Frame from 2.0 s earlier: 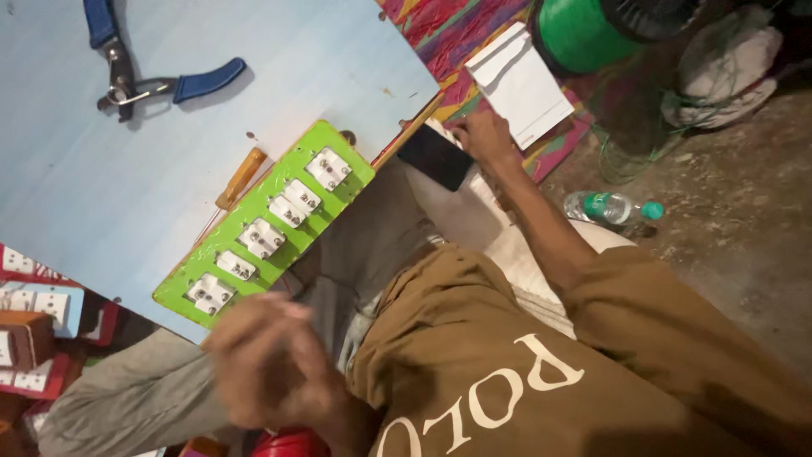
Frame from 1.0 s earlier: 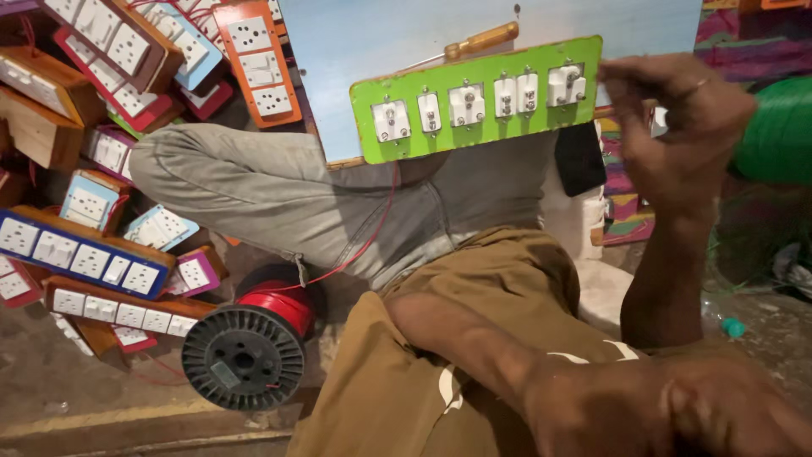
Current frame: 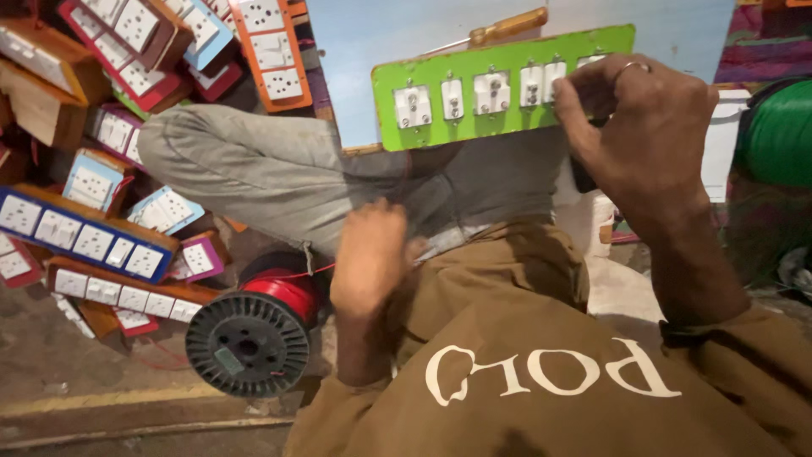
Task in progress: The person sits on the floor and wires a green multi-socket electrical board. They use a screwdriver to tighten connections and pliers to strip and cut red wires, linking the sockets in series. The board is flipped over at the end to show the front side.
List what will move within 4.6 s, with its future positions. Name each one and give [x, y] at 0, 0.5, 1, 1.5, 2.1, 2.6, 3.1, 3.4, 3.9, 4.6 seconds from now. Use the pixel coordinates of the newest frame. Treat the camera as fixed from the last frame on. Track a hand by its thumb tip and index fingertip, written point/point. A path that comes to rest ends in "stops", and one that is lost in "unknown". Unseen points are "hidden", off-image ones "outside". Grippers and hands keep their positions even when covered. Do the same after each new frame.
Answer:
blue-handled wire stripper pliers: hidden hidden hidden hidden outside [554, 177] [554, 202] [566, 137] outside outside
long red wire: [325, 268] [350, 254] [478, 220] [467, 151] [493, 131] [527, 135] [513, 152] [460, 134] [375, 260] [399, 247]
red insulation sleeve: hidden hidden hidden hidden hidden hidden hidden hidden [614, 68] [629, 115]
left hand: [422, 245]/[398, 227] [415, 157]/[411, 157] [438, 226]/[448, 217] [454, 173]/[457, 166] [489, 145]/[488, 129] [509, 148]/[504, 130] [521, 168]/[472, 180] [495, 133]/[468, 136] [518, 120]/[526, 110] [561, 149]/[566, 139]
right hand: [563, 88]/[577, 89] [563, 68]/[586, 74] [513, 235]/[514, 224] [593, 69]/[576, 75] outside [536, 179]/[543, 136] [518, 217]/[486, 187] [555, 154]/[565, 77] [595, 80]/[555, 71] [667, 131]/[605, 95]

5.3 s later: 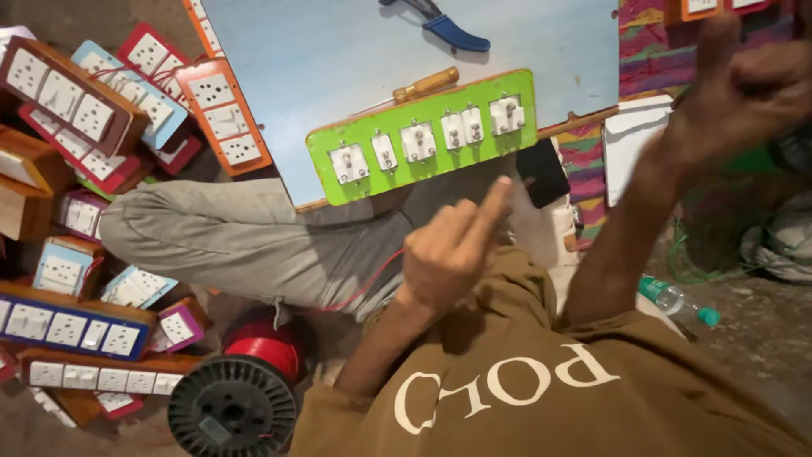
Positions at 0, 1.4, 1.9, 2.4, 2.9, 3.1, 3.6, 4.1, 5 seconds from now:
yellow-handled screwdriver: [412, 91] [508, 135] [492, 161] [495, 148] [512, 195] [525, 189] [598, 144] [549, 150] [507, 152]
long red wire: [378, 273] [359, 269] [357, 268] [352, 274] [347, 286] [334, 286] [311, 275] [312, 279] [325, 265]
left hand: [494, 208]/[507, 176] [472, 143]/[457, 129] [472, 144]/[457, 130] [476, 155]/[448, 137] [452, 192]/[446, 186] [452, 195]/[440, 184] [406, 171]/[398, 149] [405, 164]/[396, 149] [436, 156]/[424, 148]
right hand: [676, 71]/[685, 88] [527, 141]/[552, 113] [510, 177]/[522, 140] [508, 156]/[515, 133] [467, 179]/[475, 165] [475, 173]/[491, 174] [559, 112]/[568, 131] [514, 129]/[527, 137] [481, 137]/[485, 130]

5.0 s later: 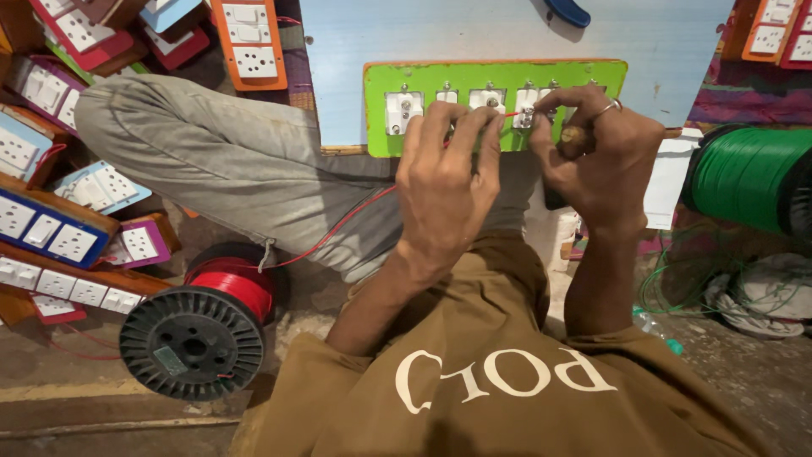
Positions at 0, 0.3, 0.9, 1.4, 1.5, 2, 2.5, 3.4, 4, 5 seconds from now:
yellow-handled screwdriver: [572, 137] [584, 120] [618, 117] [619, 128] [613, 123] [616, 131] [627, 128] [498, 46] stops
blue-handled wire stripper pliers: [565, 10] [565, 10] [565, 10] [565, 10] [565, 10] [565, 10] [565, 10] outside [450, 169] [502, 207]
long red wire: [345, 218] [349, 209] [346, 208] [352, 210] [350, 207] [348, 213] [359, 210] [354, 225] [289, 202] [323, 258]
left hand: [497, 123]/[488, 111] [509, 139]/[506, 123] [506, 140]/[526, 104] [559, 120]/[556, 101] [556, 120]/[553, 104] [555, 116]/[551, 101] [556, 118]/[552, 100] [517, 150]/[513, 112] [428, 132]/[421, 117] [464, 183]/[435, 197]
right hand: [539, 114]/[546, 108] [559, 121]/[576, 88] [629, 112]/[671, 104] [625, 141]/[656, 144] [636, 135]/[650, 138] [639, 130]/[645, 108] [615, 144]/[636, 107] outside [434, 199]/[415, 174] [470, 222]/[471, 192]

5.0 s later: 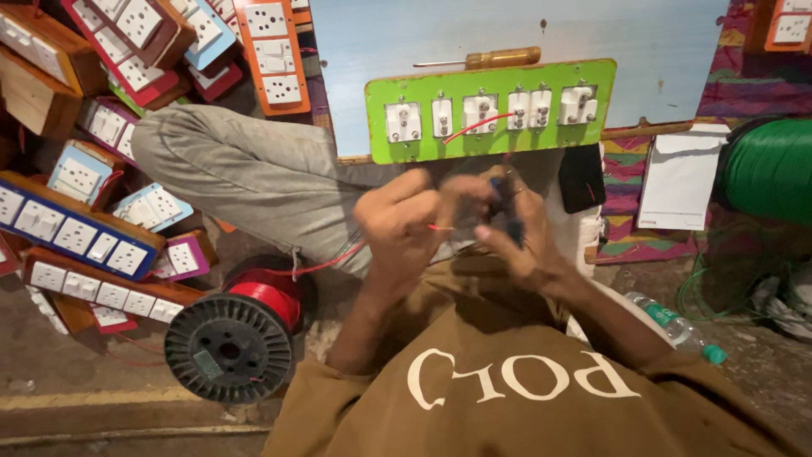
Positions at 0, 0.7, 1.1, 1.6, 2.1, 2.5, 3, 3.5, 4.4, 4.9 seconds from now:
yellow-handled screwdriver: [486, 60] [486, 60] [486, 60] [496, 67] [569, 116] [513, 148] [508, 139] [496, 142] hidden hidden
blue-handled wire stripper pliers: [504, 207] [578, 164] [613, 146] outside stops
long red wire: [340, 259] [358, 228] [373, 224] [339, 252] [344, 241] [343, 245] [344, 246] [344, 244] [343, 240] [354, 239]
short red wire piece: [478, 124] [501, 104] [506, 112] [512, 120] [528, 110] hidden hidden hidden [503, 106] [503, 106]
left hand: [470, 187]/[442, 201] [524, 124]/[510, 105] [567, 135]/[507, 120] [451, 130]/[428, 119] [452, 122]/[424, 120] [432, 130]/[421, 126] [432, 129]/[422, 132] [434, 132]/[420, 129] [455, 137]/[424, 120] [462, 153]/[433, 121]
right hand: [480, 226]/[481, 198] [560, 179]/[592, 118] [576, 165]/[586, 137] [516, 64]/[523, 52] [520, 121]/[533, 94] [472, 130]/[475, 118] [469, 132]/[474, 122] [456, 119]/[467, 89] [494, 149]/[471, 160] [473, 168]/[470, 172]

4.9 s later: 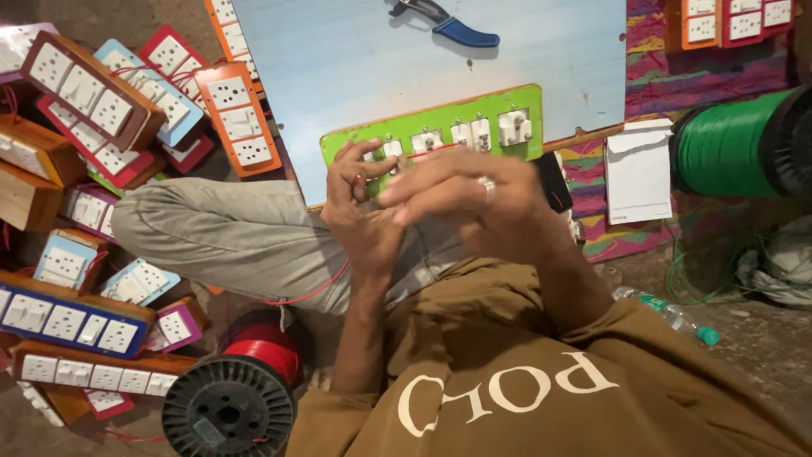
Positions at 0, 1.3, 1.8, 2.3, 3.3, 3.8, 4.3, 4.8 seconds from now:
yellow-handled screwdriver: hidden [562, 123] [557, 145] [547, 167] [548, 148] [558, 147] [557, 145] [552, 140]
long red wire: [325, 284] [332, 278] [377, 264] [373, 260] [373, 272] [370, 249] [370, 249] [366, 242]
left hand: [413, 188]/[380, 165] [418, 157]/[399, 149] [515, 145]/[500, 134] [523, 159]/[500, 140] [483, 176]/[494, 143] [507, 152]/[514, 125] [499, 156]/[512, 126] [513, 147]/[509, 124]
right hand: [417, 204]/[410, 210] [580, 134]/[606, 99] [575, 153]/[600, 130] [546, 201]/[547, 181] [576, 146]/[573, 156] [569, 148]/[577, 140] [558, 158]/[587, 128] [540, 147]/[569, 124]

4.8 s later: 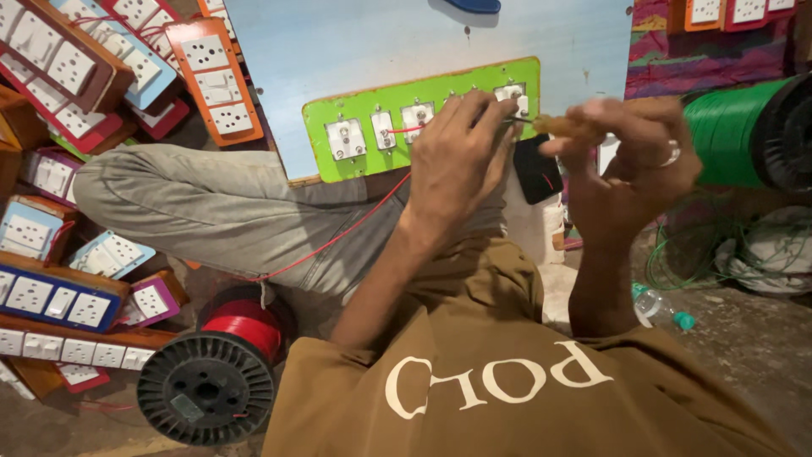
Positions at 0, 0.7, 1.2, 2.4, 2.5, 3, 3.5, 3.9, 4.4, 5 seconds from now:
yellow-handled screwdriver: [561, 126] [483, 14] [419, 70] [419, 70] [419, 70] [419, 70] [419, 70] [419, 70] [450, 73] [563, 134]
blue-handled wire stripper pliers: [475, 5] [475, 5] hidden [517, 198] [535, 182] [542, 155] [544, 144] [580, 43] outside outside
long red wire: [354, 226] [348, 250] [351, 258] [328, 235] [325, 233] [330, 221] [328, 217] [324, 217] [305, 234] [319, 229]
short red wire piece: hidden hidden hidden [493, 123] [493, 123] [501, 118] [509, 112] hidden hidden hidden
left hand: [515, 129]/[513, 104] [522, 124]/[508, 106] [517, 127]/[500, 107] [499, 200]/[475, 202] [496, 180]/[469, 190] [499, 122]/[499, 109] [523, 136]/[504, 112] [525, 130]/[493, 118] [480, 128]/[459, 134] [465, 135]/[463, 121]
right hand: [546, 132]/[580, 108] outside unknown

